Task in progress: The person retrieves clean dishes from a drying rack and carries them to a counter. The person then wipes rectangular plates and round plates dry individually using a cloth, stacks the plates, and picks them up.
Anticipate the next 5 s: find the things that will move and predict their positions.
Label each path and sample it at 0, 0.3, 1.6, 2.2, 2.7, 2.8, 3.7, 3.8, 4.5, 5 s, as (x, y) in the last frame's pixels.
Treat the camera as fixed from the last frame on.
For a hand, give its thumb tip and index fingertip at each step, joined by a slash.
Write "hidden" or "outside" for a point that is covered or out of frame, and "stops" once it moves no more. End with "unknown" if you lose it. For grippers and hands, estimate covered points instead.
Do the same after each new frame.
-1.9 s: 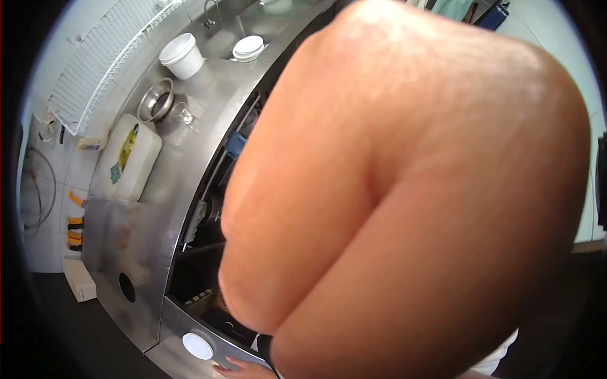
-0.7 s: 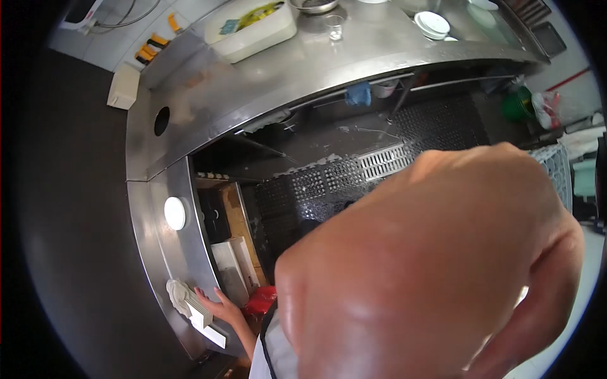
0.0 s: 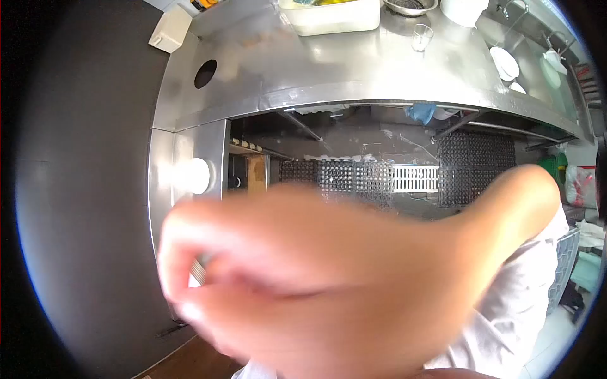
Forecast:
beige cloth: (199, 269) (199, 269) (199, 269) (189, 263) (190, 259) (176, 240) (149, 294) (157, 290) (183, 256) (195, 275)
white rectangular plate: (193, 278) (193, 278) (193, 278) (193, 278) (193, 278) (193, 278) (165, 300) (164, 304) (190, 298) (191, 305)
left hand: (243, 267)/(226, 259) (237, 264)/(218, 259) (175, 274)/(162, 274) (193, 274)/(174, 284) (194, 272)/(178, 281) (195, 271)/(177, 281) (167, 310)/(169, 296) (165, 309)/(168, 301) (204, 301)/(192, 306) (200, 296)/(192, 302)
right hand: (234, 350)/(248, 320) (160, 354)/(181, 348) (222, 213)/(220, 209) (190, 280)/(185, 286) (185, 266)/(179, 272) (174, 250)/(167, 247) (139, 300)/(138, 297) (147, 300)/(152, 297) (168, 268)/(163, 259) (193, 287)/(185, 292)

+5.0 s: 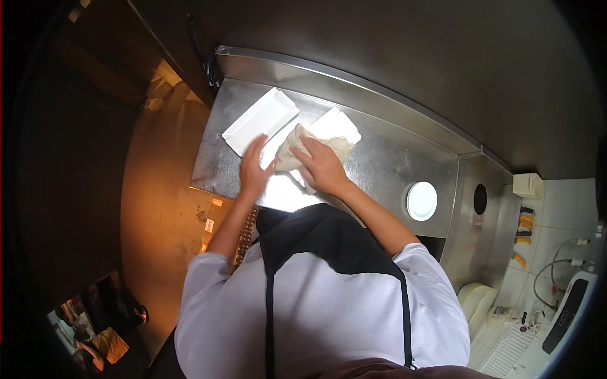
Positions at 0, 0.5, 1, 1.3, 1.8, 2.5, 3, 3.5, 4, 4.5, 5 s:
beige cloth: (308, 151) (301, 160) (335, 144) (332, 150) (385, 156) (282, 146) (272, 127) (341, 137) (302, 154) (335, 135) (352, 136)
white rectangular plate: (332, 133) (332, 133) (332, 133) (332, 133) (338, 137) (278, 96) (247, 116) (264, 115) (271, 130) stops
left hand: (276, 160)/(264, 137) (310, 183)/(290, 142) (310, 187)/(288, 146) (309, 185)/(288, 147) (337, 162)/(330, 122) (256, 106)/(291, 96) (233, 125)/(252, 105) (266, 137)/(257, 110) (273, 135)/(264, 106) (312, 185)/(289, 143) (310, 180)/(291, 141)
right hand: (303, 168)/(294, 147) (306, 163)/(306, 145) (327, 143)/(324, 128) (338, 154)/(333, 139) (391, 142)/(393, 129) (287, 169)/(277, 140) (270, 122)/(278, 106) (349, 123)/(350, 114) (303, 179)/(288, 164) (320, 150)/(318, 132) (341, 148)/(338, 133)

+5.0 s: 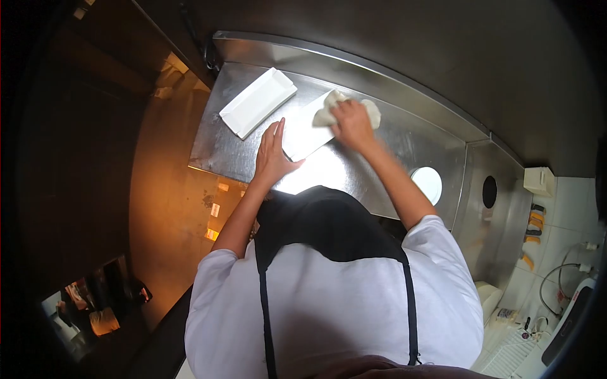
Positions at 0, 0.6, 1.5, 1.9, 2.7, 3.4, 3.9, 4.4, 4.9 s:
beige cloth: (341, 110) (380, 121) (279, 134) (278, 73) (335, 96) (332, 108) (310, 129) (312, 145) (387, 136)
white rectangular plate: (309, 130) (309, 130) (273, 80) (257, 101) (262, 95) (256, 102) stops
left hand: (302, 159)/(282, 117) (322, 154)/(310, 110) (250, 90)/(287, 75) (250, 111)/(270, 95) (264, 118)/(252, 89) (295, 161)/(275, 121) (301, 161)/(279, 120) (302, 162)/(283, 119) (331, 144)/(324, 102)
right hand: (335, 126)/(331, 110) (383, 113)/(385, 103) (281, 165)/(261, 139) (277, 69)/(284, 53) (338, 100)/(340, 85) (321, 123)/(315, 105) (300, 145)/(293, 129) (302, 168)/(296, 150) (398, 127)/(399, 119)

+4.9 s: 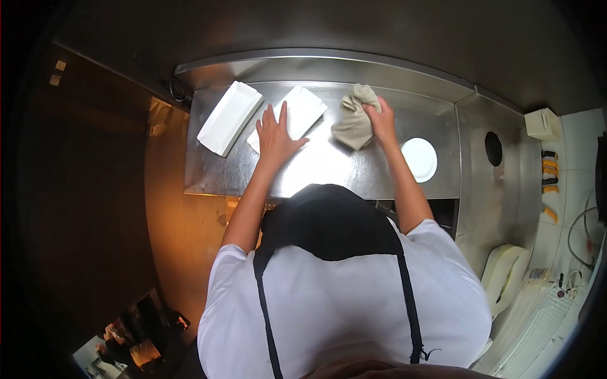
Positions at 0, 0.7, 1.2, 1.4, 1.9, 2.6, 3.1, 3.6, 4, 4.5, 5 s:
beige cloth: (356, 117) (292, 69) (205, 81) (214, 99) (277, 144) (287, 107) (276, 128) (280, 143) (355, 90) (352, 123) (234, 104)
white rectangular plate: (295, 116) (274, 101) (237, 140) (204, 110) (214, 108) (221, 117) stops
white rectangular plate: hidden hidden (285, 112) (285, 112) (285, 112) (285, 112) (285, 112) (285, 112) (285, 112) (284, 109) (229, 68)
left hand: (304, 141)/(283, 102) (268, 95)/(283, 86) (212, 119)/(234, 98) (192, 120)/(211, 95) (227, 120)/(211, 101) (248, 137)/(224, 110) (280, 164)/(249, 133) (283, 163)/(254, 129) (284, 163)/(261, 124) (294, 133)/(279, 102) (220, 114)/(247, 92)
right hand: (363, 105)/(364, 97) (283, 81)/(295, 55) (206, 91)/(202, 54) (212, 106)/(220, 75) (276, 136)/(275, 122) (295, 120)/(282, 106) (274, 145)/(264, 132) (278, 159)/(275, 147) (353, 93)/(361, 87) (365, 105)/(356, 97) (239, 141)/(219, 107)

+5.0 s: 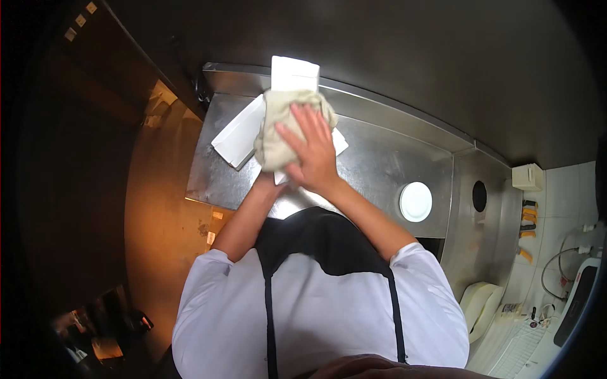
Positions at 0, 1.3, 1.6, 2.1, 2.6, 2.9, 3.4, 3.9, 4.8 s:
beige cloth: (288, 126) (267, 125) (268, 171) (317, 131) (289, 162) (328, 133) (335, 150) (368, 170) (295, 119)
white rectangular plate: (294, 90) (254, 142) (232, 124) (251, 124) (248, 133) stops
white rectangular plate: (338, 143) (338, 143) (338, 143) (338, 143) (338, 143) (338, 143) (338, 143) (344, 155) (338, 175)
left hand: (264, 131)/(291, 114) (245, 136)/(267, 122) (222, 125)/(240, 111) (256, 142)/(245, 112) (266, 146)/(259, 127) (297, 190)/(277, 155) (299, 190)/(283, 150) (328, 167)/(319, 131) (290, 146)/(307, 135)
right hand: (283, 163)/(275, 126) (270, 149)/(278, 124) (265, 173)/(265, 155) (322, 145)/(322, 119) (292, 182)/(282, 163) (320, 145)/(322, 129) (327, 163)/(328, 148) (384, 156)/(374, 150) (303, 121)/(305, 94)

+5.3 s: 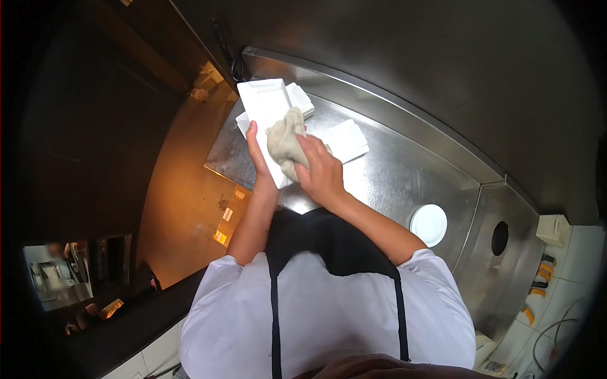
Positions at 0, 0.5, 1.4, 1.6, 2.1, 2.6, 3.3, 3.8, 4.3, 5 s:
beige cloth: (287, 142) (340, 168) (327, 143) (310, 152) (316, 153) (394, 143) (389, 159) (323, 118) (290, 146) (362, 157)
white rectangular plate: (271, 123) (272, 102) (273, 114) (273, 114) (273, 114) (273, 114) (273, 114) (273, 114) (273, 114) hidden
white rectangular plate: (340, 144) (340, 144) (340, 144) (340, 144) (340, 144) (340, 144) (343, 145) (316, 141) (269, 112) (283, 105)
left hand: (252, 121)/(284, 106) (281, 119)/(272, 92) (311, 184)/(292, 144) (309, 180)/(290, 142) (311, 179)/(291, 144) (315, 182)/(299, 143) (350, 151)/(343, 129) (297, 118)/(316, 113) (253, 107)/(278, 96) (284, 125)/(280, 93)
right hand: (298, 164)/(298, 135) (343, 163)/(342, 150) (316, 158)/(316, 137) (308, 168)/(298, 151) (308, 165)/(306, 148) (393, 147)/(398, 137) (395, 162)/(396, 143) (324, 124)/(320, 94) (299, 160)/(301, 135) (367, 152)/(371, 139)

